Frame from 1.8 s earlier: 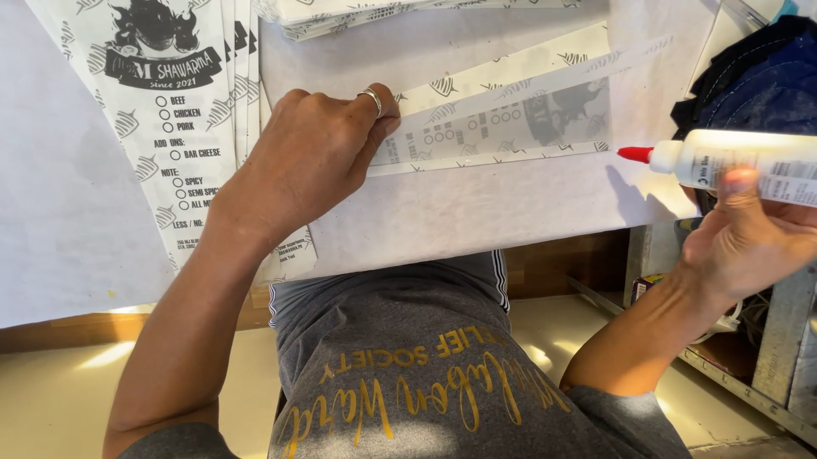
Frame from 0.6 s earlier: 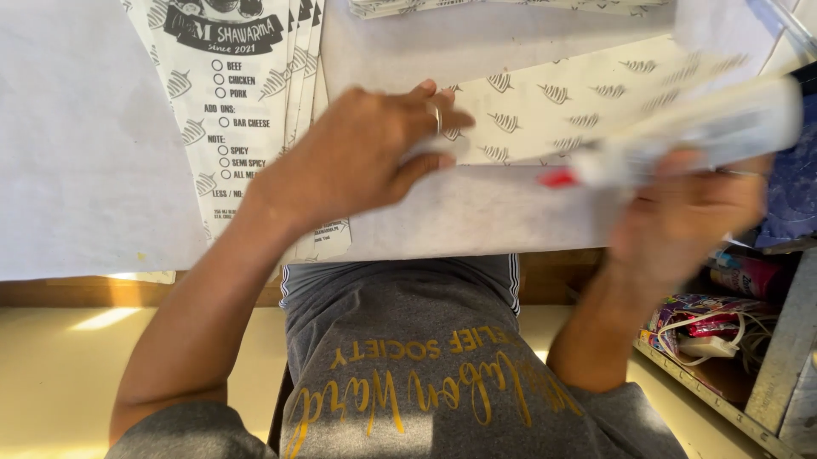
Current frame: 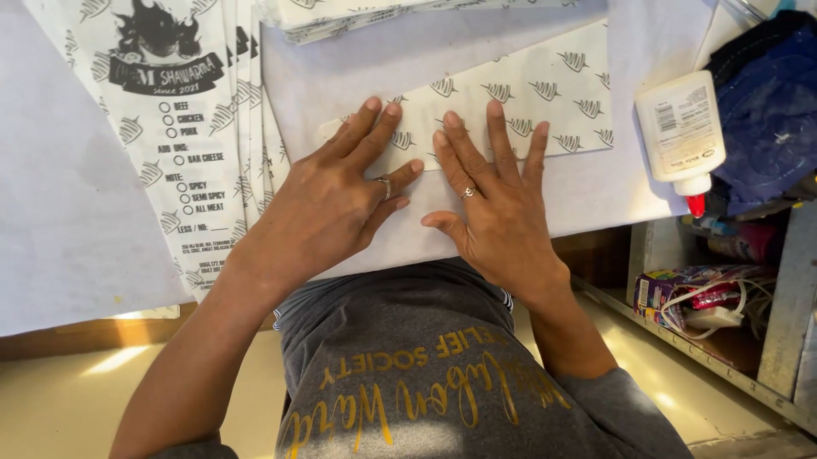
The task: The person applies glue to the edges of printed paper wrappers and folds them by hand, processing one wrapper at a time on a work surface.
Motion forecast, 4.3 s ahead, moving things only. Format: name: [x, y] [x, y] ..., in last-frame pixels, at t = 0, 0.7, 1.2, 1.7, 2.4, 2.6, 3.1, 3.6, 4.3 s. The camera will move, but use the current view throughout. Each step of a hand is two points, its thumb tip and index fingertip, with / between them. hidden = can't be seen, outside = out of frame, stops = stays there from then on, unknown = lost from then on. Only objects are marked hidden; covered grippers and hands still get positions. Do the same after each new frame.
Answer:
white glue bottle with red tip: [680, 134] [680, 134] [680, 134] [681, 150] [641, 145] [750, 139] [639, 137] [429, 157] [681, 128]
printed paper shawarma wrapper: [479, 112] [498, 191] [178, 137] [182, 148] stops
printed paper shawarma wrapper: [421, 5] outside [473, 97] [483, 115] [500, 114] [496, 113] [495, 112] [484, 95] [482, 117]
left hand: [409, 197]/[419, 165] [378, 260]/[398, 249] [188, 193]/[176, 182] [404, 161]/[407, 145] [398, 131]/[384, 142] [399, 130]/[385, 144] [393, 119]/[388, 129] [383, 114]/[380, 129] [410, 172]/[406, 174]
right hand: [427, 214]/[450, 131] [548, 15]/outside [526, 123]/[507, 103] [666, 144]/[706, 122] [628, 148]/[698, 137] [744, 135]/[807, 125] [628, 146]/[695, 142] [444, 172]/[481, 137] [562, 143]/[557, 141]

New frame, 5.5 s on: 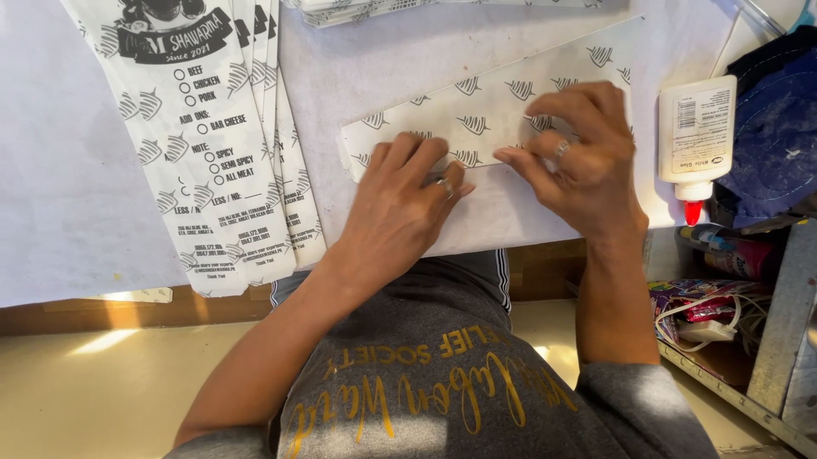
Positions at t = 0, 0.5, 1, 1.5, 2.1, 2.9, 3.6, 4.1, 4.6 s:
white glue bottle with red tip: [697, 138] [697, 138] [697, 138] [697, 138] [696, 129] [624, 164] [761, 140] [539, 159] [656, 130]
printed paper shawarma wrapper: [498, 112] [495, 117] [496, 116] [509, 210] [174, 100] [174, 111] stops
printed paper shawarma wrapper: hidden hidden outside outside [494, 113] [510, 119] [507, 115] [495, 112] [495, 114]
left hand: [469, 179]/[452, 172] [438, 144]/[418, 94] [432, 187]/[432, 118] [417, 270]/[439, 246] [271, 131]/[265, 139] [419, 142]/[414, 142] [414, 129]/[410, 133] [405, 117]/[402, 130] [430, 166]/[418, 146]
right hand: [496, 146]/[532, 152] [501, 158]/[560, 44] [485, 195]/[548, 78] outside [628, 134]/[642, 112] [604, 187]/[669, 156] [731, 143]/[801, 125] [532, 182]/[580, 142] [660, 143]/[698, 141]

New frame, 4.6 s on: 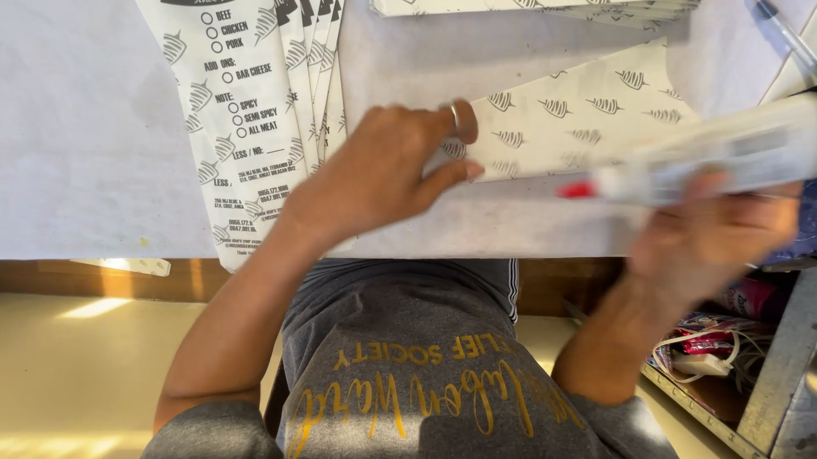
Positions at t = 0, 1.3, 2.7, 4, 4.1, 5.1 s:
white glue bottle with red tip: [709, 158] [757, 168] [757, 168] [745, 193] [744, 196] [796, 192]
printed paper shawarma wrapper: [543, 125] [529, 133] [491, 207] [258, 101] stops
printed paper shawarma wrapper: [498, 5] [498, 5] [521, 10] [529, 122] [529, 119] [542, 126]
left hand: [479, 168]/[468, 147] [498, 237]/[515, 162] [407, 208]/[419, 179] [431, 160]/[451, 150] [430, 153]/[445, 153] [451, 115]/[436, 122]
right hand: [703, 173]/[741, 174] [564, 174]/[573, 83] [619, 24]/[606, 15] [715, 204]/[784, 176] [716, 207]/[786, 180] [776, 183]/outside

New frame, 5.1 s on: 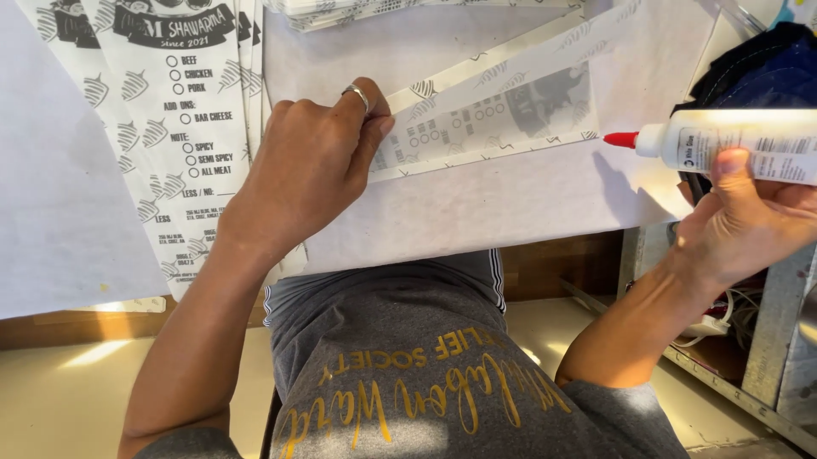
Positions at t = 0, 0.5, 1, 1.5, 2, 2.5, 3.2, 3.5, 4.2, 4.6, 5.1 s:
white glue bottle with red tip: [734, 144] [648, 131] [400, 161] [711, 116] [688, 119] stops
printed paper shawarma wrapper: [479, 112] [478, 111] [463, 91] [463, 113] [456, 114] [457, 113] [458, 112] [451, 112] [447, 117] [465, 111] [466, 112]
left hand: [382, 114]/[369, 123] [377, 109]/[366, 121] [362, 96]/[355, 107] [397, 167]/[387, 167] [338, 186]/[338, 179] [338, 186]/[341, 181] [380, 211]/[376, 174] [376, 205]/[375, 177] [372, 164]/[327, 121] [330, 197]/[315, 124] [498, 245]/[461, 120]
right hand: [721, 137]/[785, 123] [627, 142]/[686, 135] [398, 179]/[435, 148] [711, 117]/[748, 91] [557, 132]/[552, 138] [560, 124]/[557, 132] [553, 124]/[551, 128] [455, 142]/[459, 125] [477, 158]/[498, 51] [496, 152]/[602, 19] [550, 172]/[618, 92]

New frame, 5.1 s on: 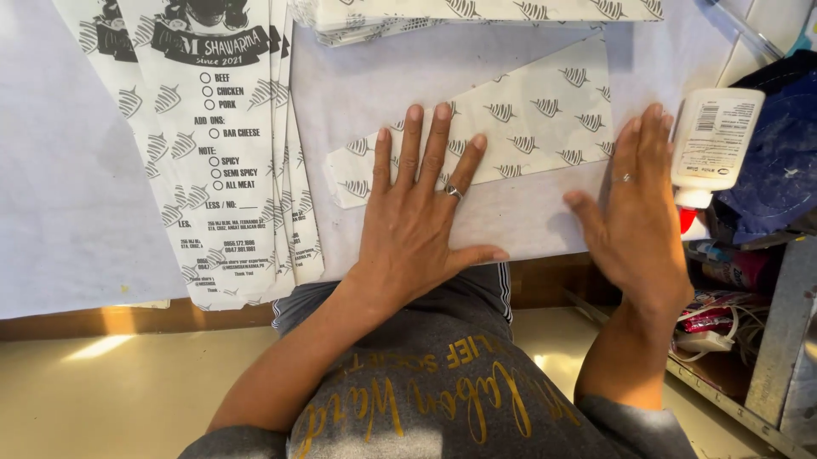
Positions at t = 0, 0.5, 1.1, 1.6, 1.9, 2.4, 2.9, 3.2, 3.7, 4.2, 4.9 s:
white glue bottle with red tip: [712, 147] [712, 147] [711, 147] [735, 182] [688, 192] [615, 187] [627, 173] [750, 177] [637, 172] [436, 168] [704, 143]
printed paper shawarma wrapper: [488, 130] [435, 248] [208, 153] stops
printed paper shawarma wrapper: [492, 9] [469, 8] [498, 132] [494, 124] [505, 126] [518, 131] [517, 131] [516, 131] [512, 132] [497, 116] [486, 133]
left hand: [516, 262]/[484, 139] [370, 235]/[361, 237] [404, 179]/[412, 143] [409, 169]/[413, 169] [429, 168]/[404, 171] [411, 141]/[404, 150] [415, 139]/[408, 147] [416, 136]/[410, 145] [413, 132]/[401, 145] [409, 126]/[396, 141] [389, 189]/[381, 189]
right hand: [569, 192]/[639, 117] [543, 29]/outside [688, 156]/[752, 122] [739, 197]/[787, 169] [656, 210]/[738, 177] [591, 203]/[652, 167] [599, 176]/[661, 170] [734, 173]/[807, 165] [611, 180]/[679, 168] [428, 185]/[471, 156] [611, 156]/[605, 173]

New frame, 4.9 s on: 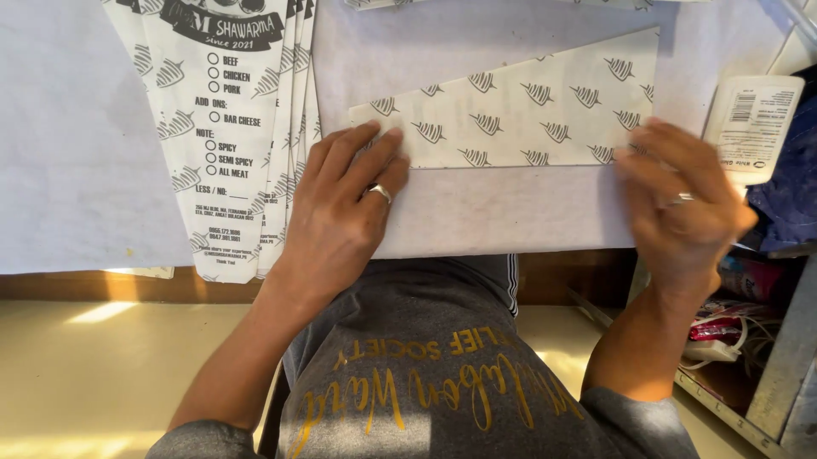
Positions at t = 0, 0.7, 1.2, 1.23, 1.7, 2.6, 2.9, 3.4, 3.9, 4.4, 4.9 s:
white glue bottle with red tip: [748, 131] [748, 131] [748, 131] [748, 131] [748, 131] [748, 131] [748, 131] [748, 131] [748, 131] [775, 148] [614, 161]
printed paper shawarma wrapper: [513, 112] [514, 112] [516, 113] [517, 113] [506, 112] [515, 117] [520, 119] [477, 222] [194, 91] [196, 101] [196, 101]
printed paper shawarma wrapper: outside outside outside outside outside outside outside outside [508, 107] [519, 111] [540, 108]
left hand: [406, 166]/[397, 165] [381, 172]/[388, 158] [395, 165]/[434, 158] [397, 166]/[432, 159] [417, 171]/[425, 166] [380, 180]/[404, 102] [525, 240]/[505, 125] [398, 237]/[408, 207] [231, 138]/[228, 102] [435, 151]/[442, 132] [425, 113]/[418, 115]
right hand: [641, 146]/[633, 165] [620, 141]/[607, 154] [617, 148]/[610, 154] [616, 150]/[609, 154] [501, 159]/[508, 111] [569, 128]/[650, 49] [538, 223]/[587, 139] [598, 9]/outside [576, 166]/[591, 126] [725, 165]/[775, 150] [588, 177]/[647, 150]

